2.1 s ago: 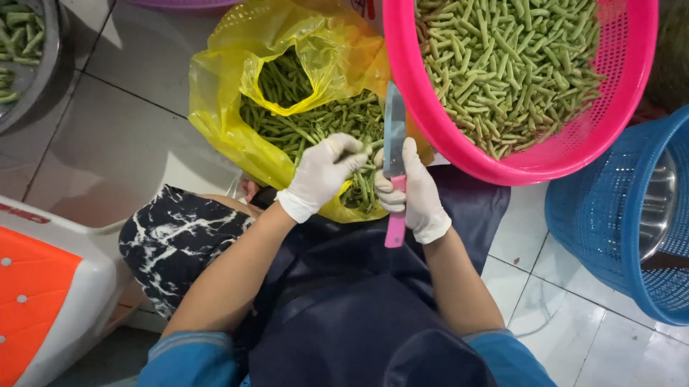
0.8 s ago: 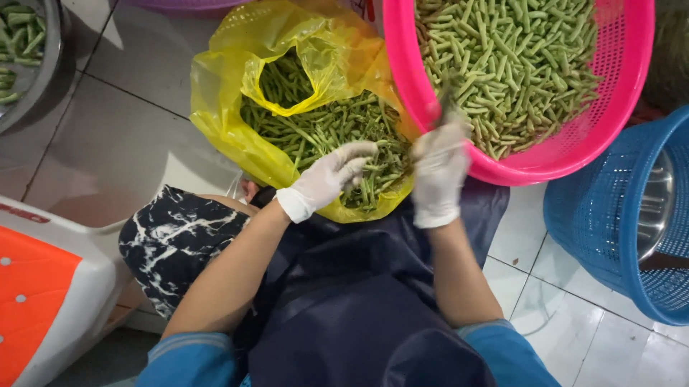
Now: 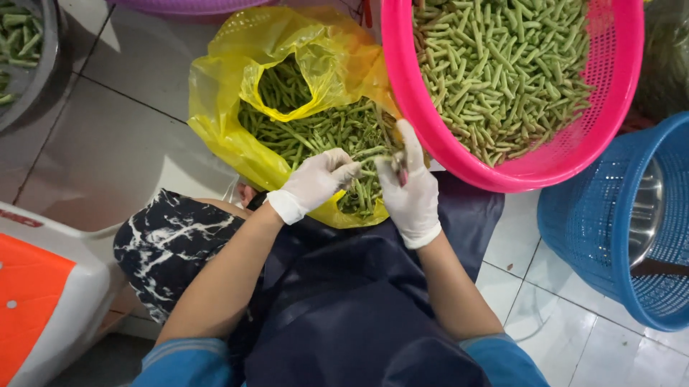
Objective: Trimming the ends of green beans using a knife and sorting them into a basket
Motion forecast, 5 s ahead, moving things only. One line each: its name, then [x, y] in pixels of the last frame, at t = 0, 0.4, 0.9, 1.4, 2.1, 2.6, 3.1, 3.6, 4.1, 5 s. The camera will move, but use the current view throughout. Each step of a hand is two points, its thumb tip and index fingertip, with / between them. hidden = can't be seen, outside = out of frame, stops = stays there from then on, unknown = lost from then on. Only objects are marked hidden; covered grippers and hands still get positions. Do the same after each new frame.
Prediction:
knife with pink handle: [394, 148] [437, 131] [503, 104] [431, 133] [396, 149] [385, 145] [379, 156] [381, 164] [412, 138] [387, 150]
green bean: hidden hidden hidden hidden [355, 162] [359, 152] [360, 163] [333, 115] [353, 154] [363, 180]
left hand: [363, 165]/[355, 179] [367, 170]/[363, 173] [269, 136]/[277, 136] [290, 141]/[291, 136] [355, 179]/[349, 150] [329, 159]/[329, 154] [342, 169]/[344, 165] [334, 122]/[348, 118] [333, 166]/[335, 126] [364, 182]/[367, 175]
right hand: [380, 161]/[405, 125] [371, 168]/[362, 163] [505, 126]/[534, 95] [434, 140]/[436, 124] [370, 155]/[374, 149] [394, 155]/[387, 128] [391, 148]/[360, 174] [386, 157]/[372, 160] [386, 145]/[394, 134] [383, 154]/[375, 159]

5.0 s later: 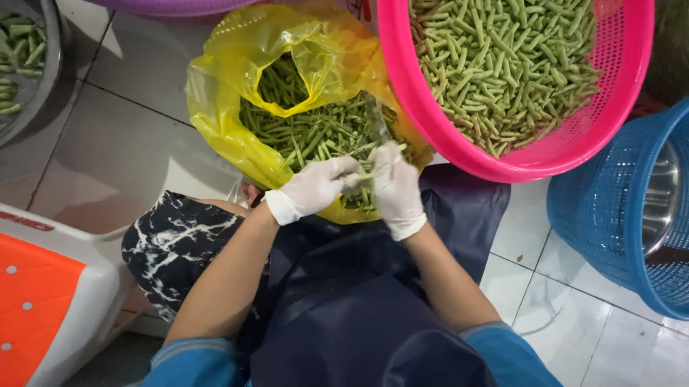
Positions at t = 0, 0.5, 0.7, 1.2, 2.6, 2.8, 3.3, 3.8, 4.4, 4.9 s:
knife with pink handle: [385, 145] [385, 149] [375, 156] [383, 160] [427, 137] [422, 147] [387, 156] [397, 152] [389, 141] [385, 144]
green bean: [362, 176] [352, 150] [351, 151] [365, 168] hidden hidden hidden hidden hidden hidden
green bean: hidden hidden hidden hidden hidden [291, 133] [334, 141] [350, 146] [363, 147] [366, 157]
left hand: [363, 178]/[366, 171] [365, 154]/[361, 144] [366, 157]/[354, 149] [379, 169]/[370, 164] [298, 141]/[292, 141] [307, 136]/[298, 135] [324, 126]/[323, 119] [315, 128]/[277, 72] [360, 158]/[359, 146] [347, 166]/[361, 153]
right hand: [381, 149]/[374, 154] [401, 155]/[394, 130] [389, 159]/[379, 140] [391, 159]/[364, 160] [405, 141]/[408, 126] [397, 150]/[399, 137] [356, 162]/[355, 154] [373, 164]/[374, 162] [401, 145]/[390, 126] [397, 147]/[377, 148]

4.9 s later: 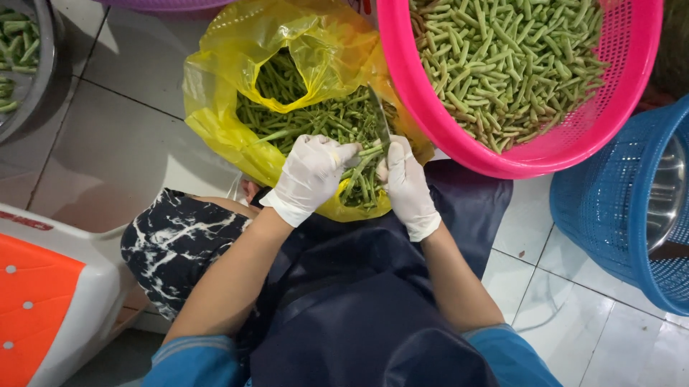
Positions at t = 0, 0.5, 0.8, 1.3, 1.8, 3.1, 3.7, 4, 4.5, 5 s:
knife with pink handle: [385, 140] [389, 168] [407, 143] [397, 142] [386, 142] hidden [379, 151] [386, 152] [389, 146] [513, 91]
green bean: [366, 153] [330, 110] [372, 158] [367, 163] [365, 162] [370, 152] [372, 156] [372, 158] [373, 164] hidden
left hand: [347, 162]/[361, 149] [328, 120]/[346, 120] [370, 165]/[375, 171] [366, 169]/[372, 163] [358, 178]/[368, 132] [356, 161]/[364, 168] [377, 161]/[381, 177] [364, 155]/[363, 174] [376, 166]/[374, 168] [316, 152]/[289, 141]
right hand: [398, 143]/[377, 144] [397, 150]/[375, 165] [378, 139]/[376, 140] [374, 164]/[377, 148] [367, 163]/[373, 155] [381, 162]/[388, 114] [393, 155]/[368, 157] [400, 154]/[374, 146] [406, 152]/[377, 158] [537, 93]/[561, 60]

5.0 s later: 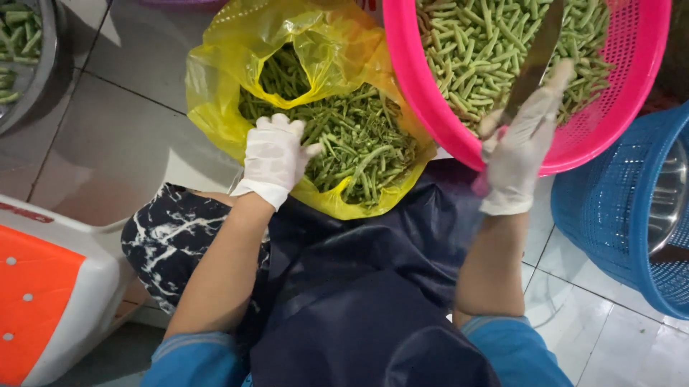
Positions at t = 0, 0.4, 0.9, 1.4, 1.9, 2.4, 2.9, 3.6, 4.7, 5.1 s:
knife with pink handle: [522, 91] [422, 130] [465, 150] [422, 185] [412, 158] [414, 168] [390, 146] [398, 148] [369, 166] [434, 148]
green bean: hidden hidden [389, 144] [378, 150] [388, 160] [384, 153] [378, 160] [371, 166] [376, 164] [385, 166]
left hand: [320, 150]/[293, 138] [319, 145]/[314, 139] [372, 155]/[359, 137] [375, 151]/[391, 138] [386, 170]/[383, 159] [384, 164]/[387, 150] [358, 178]/[378, 138] [363, 176]/[360, 174] [362, 180]/[366, 170] [371, 181]/[375, 142]
right hand: [548, 94]/[572, 61] [409, 131]/[407, 118] [422, 147]/[432, 141] [403, 180]/[399, 190] [437, 169]/[420, 138] [433, 148]/[393, 165] [372, 164]/[375, 161] [383, 166]/[385, 148] [372, 175]/[366, 164] [413, 151]/[431, 112]

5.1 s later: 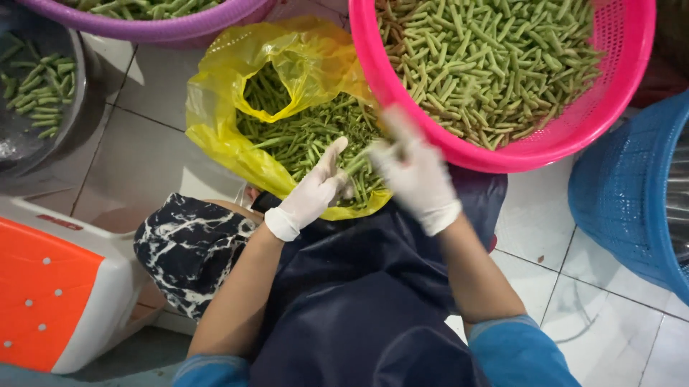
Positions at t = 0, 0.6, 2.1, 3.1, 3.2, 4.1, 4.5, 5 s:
knife with pink handle: [390, 140] [348, 159] [354, 147] [365, 145] [339, 166] [426, 111] [418, 130] [463, 132]
green bean: [355, 163] [351, 174] [343, 168] [346, 163] [341, 170] hidden hidden hidden
left hand: [341, 177]/[345, 142] [356, 183]/[354, 175] [336, 178]/[332, 172] [334, 178]/[335, 182] [338, 176]/[339, 182] [297, 138]/[278, 127] [354, 178]/[339, 170] [299, 162]/[280, 161]
right hand: [367, 144]/[384, 108] [359, 171]/[359, 159] [368, 156]/[349, 157] [356, 164]/[364, 120] [339, 174]/[331, 134] [424, 124]/[432, 105] [398, 138]/[415, 114] [441, 140]/[473, 114]

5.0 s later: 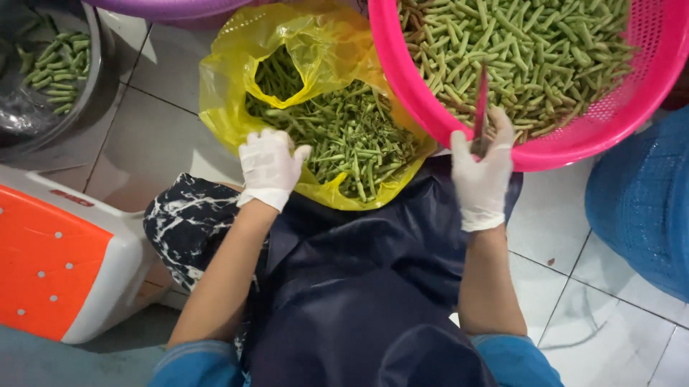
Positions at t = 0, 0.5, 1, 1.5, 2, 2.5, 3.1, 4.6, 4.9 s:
knife with pink handle: [480, 127] [534, 218] [486, 251] [557, 219] [685, 161] [533, 70] outside [362, 62] [362, 62]
yellow plastic bag of green beans: [314, 108] [269, 108] [244, 86] [268, 104] [299, 126] [284, 116] [278, 114] [294, 108] [281, 96]
left hand: [309, 150]/[289, 148] [298, 174]/[295, 166] [262, 62]/[262, 58] unknown
right hand: [457, 134]/[492, 108] [521, 210]/[547, 216] [489, 235]/[489, 237] unknown

